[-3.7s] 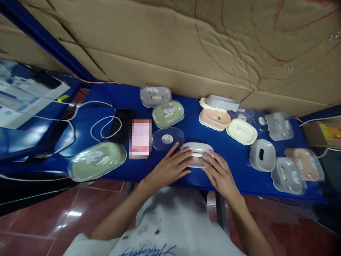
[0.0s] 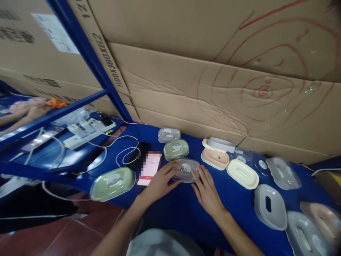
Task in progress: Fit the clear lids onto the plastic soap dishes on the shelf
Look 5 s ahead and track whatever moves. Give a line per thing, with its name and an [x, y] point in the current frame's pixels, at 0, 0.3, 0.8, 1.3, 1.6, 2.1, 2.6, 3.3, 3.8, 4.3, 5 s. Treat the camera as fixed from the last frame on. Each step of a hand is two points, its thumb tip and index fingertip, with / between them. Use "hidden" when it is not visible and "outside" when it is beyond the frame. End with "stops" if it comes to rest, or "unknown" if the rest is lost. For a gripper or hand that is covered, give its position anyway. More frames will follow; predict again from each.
gray soap dish: [186, 172] [183, 167] [181, 168] [182, 164] [185, 155] [184, 151] stops
clear lid with sticker: [186, 169] [183, 166] [182, 165] [183, 162] [186, 152] [185, 149] stops
gray soap dish with lid: [169, 135] [169, 135] [169, 135] [169, 135] [159, 132] stops
green soap dish with lid: [176, 149] [176, 149] [176, 149] [176, 149] [174, 142] stops
peach soap dish: [215, 158] [215, 158] [215, 158] [215, 158] [213, 164] [210, 172] [190, 181] [185, 184] [182, 184] [184, 186] [185, 186]
clear lid with sticker: [238, 156] [238, 156] [238, 156] [238, 156] [238, 156] [238, 156] [238, 156] [240, 150] [189, 177] [186, 180] [186, 185]
cream soap dish base: hidden hidden hidden hidden [207, 171] [198, 183] hidden hidden hidden hidden hidden
left hand: [180, 179]/[183, 172] [178, 178]/[180, 173] [179, 177]/[183, 168] [179, 175]/[182, 166] [182, 163]/[186, 155] [192, 196]/[199, 188] [176, 192]/[186, 187] [173, 195]/[180, 190] [174, 195]/[177, 176] [174, 194]/[178, 180] [172, 196]/[179, 190]
right hand: [194, 183]/[191, 170] [204, 175]/[208, 160] [201, 178]/[199, 164] [198, 174]/[197, 159] [215, 176]/[213, 167] [213, 186]/[209, 177] [193, 200]/[186, 191] [237, 150]/[242, 144] [192, 201]/[186, 187] [191, 202]/[187, 187] [191, 202]/[184, 189]

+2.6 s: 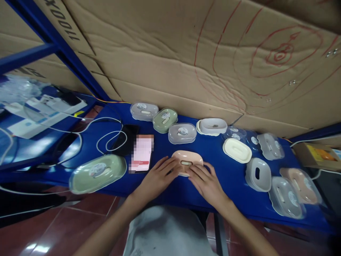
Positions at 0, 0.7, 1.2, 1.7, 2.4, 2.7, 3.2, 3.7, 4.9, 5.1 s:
peach soap dish: [187, 162] [182, 165] [180, 166] [181, 167] [183, 168] [183, 167] [178, 154] [180, 149] stops
clear lid with sticker: [235, 134] [237, 128] [186, 159] [182, 162] [183, 166] [184, 165] [180, 151] [181, 147] stops
cream soap dish base: [237, 150] [237, 150] [237, 150] [237, 150] [237, 150] [237, 150] [238, 149] [206, 175] [184, 177] [185, 177]
clear lid with sticker: [238, 131] [238, 131] [238, 131] [238, 131] [238, 131] [238, 131] [238, 131] [238, 131] [186, 174] [186, 174]
left hand: [174, 174]/[184, 169] [171, 177]/[178, 172] [172, 177]/[174, 159] [171, 177]/[175, 163] [170, 178]/[177, 172] [172, 178]/[178, 171] [171, 164]/[175, 155] [192, 189]/[197, 179] [174, 189]/[181, 182] [174, 189]/[181, 182]
right hand: [191, 179]/[183, 172] [235, 128]/[239, 122] [192, 181]/[186, 170] [190, 182]/[186, 169] [189, 181]/[183, 171] [190, 182]/[184, 171] [218, 159]/[230, 146] [223, 158]/[220, 145] [192, 190]/[186, 177] [192, 190]/[186, 178]

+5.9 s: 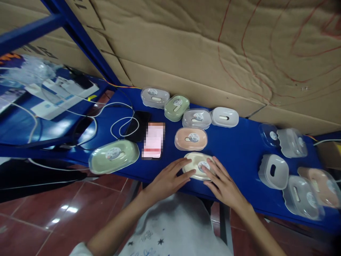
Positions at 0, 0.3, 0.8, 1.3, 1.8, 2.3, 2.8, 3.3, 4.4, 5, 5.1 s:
cream soap dish base: [198, 166] [200, 166] [196, 167] [196, 166] [194, 166] [185, 176] [190, 178] [197, 175] [220, 157] stops
clear lid with sticker: [202, 166] [224, 156] [218, 140] [218, 140] [218, 140] [218, 140] [218, 140] [218, 140] [218, 140] [226, 133] [225, 129]
gray soap dish: [225, 117] [225, 117] [225, 117] [224, 116] [219, 148] [199, 166] [198, 166] [210, 164] [199, 169] [196, 170] [195, 170]
left hand: [188, 179]/[195, 171] [188, 179]/[193, 174] [184, 177]/[186, 175] [185, 177]/[186, 174] [184, 177]/[189, 167] [185, 178]/[190, 168] [185, 180]/[189, 171] [198, 176]/[204, 164] [187, 183]/[195, 176] [187, 182]/[191, 175] [185, 181]/[190, 175]
right hand: [208, 181]/[202, 168] [226, 171]/[226, 157] [234, 133]/[236, 120] [220, 126]/[221, 118] [227, 161]/[225, 153] [197, 180]/[192, 169] [202, 182]/[196, 173] [217, 179]/[213, 172] [200, 187]/[195, 181] [223, 139]/[232, 128] [221, 138]/[230, 124]

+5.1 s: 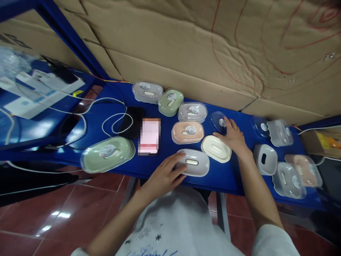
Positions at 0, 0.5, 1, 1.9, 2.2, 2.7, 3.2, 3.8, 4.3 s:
cream soap dish base: [216, 149] [216, 149] [216, 149] [208, 157] [193, 165] hidden hidden hidden hidden
clear lid with sticker: [220, 122] [195, 160] [195, 163] [231, 124] stops
gray soap dish: [193, 162] [193, 163] [193, 165] [229, 126] stops
gray soap dish: [265, 159] [265, 159] [265, 159] [265, 159] [264, 157] [202, 158] [196, 159] stops
clear lid with sticker: [262, 127] [262, 127] [262, 127] [262, 127] [262, 127] [262, 127] [262, 126] [252, 142] [201, 159]
left hand: [184, 174]/[188, 168] [183, 171]/[185, 150] [183, 172]/[188, 153] [202, 168]/[208, 165] [180, 175]/[190, 172] [189, 169]/[198, 164] [184, 170]/[193, 166] [184, 171]/[192, 165] [188, 171]/[194, 156]
right hand: [216, 131]/[225, 118] [200, 180]/[197, 163] [199, 179]/[193, 166] [229, 139]/[237, 125] [249, 159]/[259, 154] [210, 179]/[198, 170] [244, 134]/[259, 129] [243, 147]/[251, 141] [205, 175]/[203, 162]

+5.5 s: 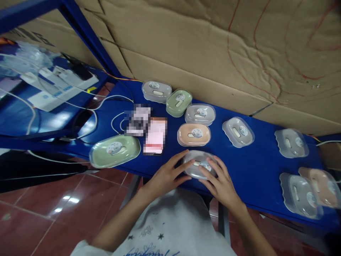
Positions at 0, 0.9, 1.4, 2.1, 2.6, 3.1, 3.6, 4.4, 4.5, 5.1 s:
gray soap dish: [199, 166] [193, 160] [191, 161] [203, 173] [226, 138] [224, 136] stops
clear lid with sticker: [202, 164] [195, 159] [194, 160] [206, 172] [228, 137] [226, 134] stops
gray soap dish: [299, 196] [299, 196] [299, 196] [299, 196] [299, 196] [299, 196] [279, 180] [220, 167] [210, 170] [200, 166]
clear lid with sticker: [304, 196] [304, 196] [304, 196] [304, 196] [304, 196] [304, 196] [282, 178] [223, 166] [214, 169] [204, 163]
left hand: [189, 177]/[195, 161] [183, 172]/[188, 157] [182, 173]/[187, 157] [185, 184]/[192, 170] [183, 174]/[190, 166] [181, 170]/[188, 163] [183, 172]/[190, 166] [191, 176]/[200, 167] [195, 179]/[204, 167] [192, 178]/[197, 166]
right hand: [203, 178]/[198, 167] [197, 174]/[192, 164] [196, 175]/[191, 164] [207, 184]/[205, 172] [225, 152]/[231, 136] [272, 165]/[296, 154] [263, 177]/[277, 169] [219, 179]/[220, 165] [217, 183]/[219, 167] [208, 179]/[213, 160]

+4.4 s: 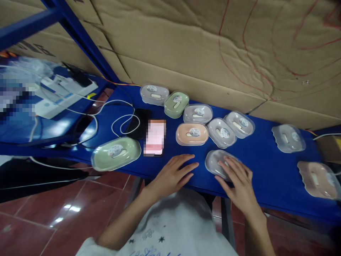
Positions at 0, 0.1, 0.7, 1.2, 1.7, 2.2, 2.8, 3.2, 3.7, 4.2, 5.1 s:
gray soap dish: [220, 164] [210, 167] [200, 164] [202, 165] [199, 156] [216, 157] [192, 166] [194, 166] [201, 167] [213, 164] [266, 150]
clear lid with sticker: [222, 163] [213, 166] [203, 161] [233, 163] [245, 158] [245, 158] [245, 158] [241, 157] [203, 164] [217, 163] [269, 149]
cream soap dish base: hidden hidden hidden hidden [201, 175] [187, 169] hidden hidden hidden hidden hidden
left hand: [191, 174]/[199, 165] [195, 177]/[203, 164] [192, 176]/[196, 164] [198, 181]/[204, 169] [192, 173]/[201, 169] [178, 180]/[180, 179] [186, 178]/[192, 170] [184, 177]/[189, 160] [190, 178]/[199, 164] [189, 173]/[194, 156] [191, 150]/[196, 137]
right hand: [220, 176]/[219, 162] [217, 180]/[218, 164] [208, 177]/[212, 158] [234, 179]/[242, 162] [207, 175]/[205, 165] [223, 173]/[221, 165] [204, 182]/[195, 173] [243, 169]/[247, 157] [204, 180]/[200, 169] [217, 177]/[215, 166] [227, 154]/[222, 146]

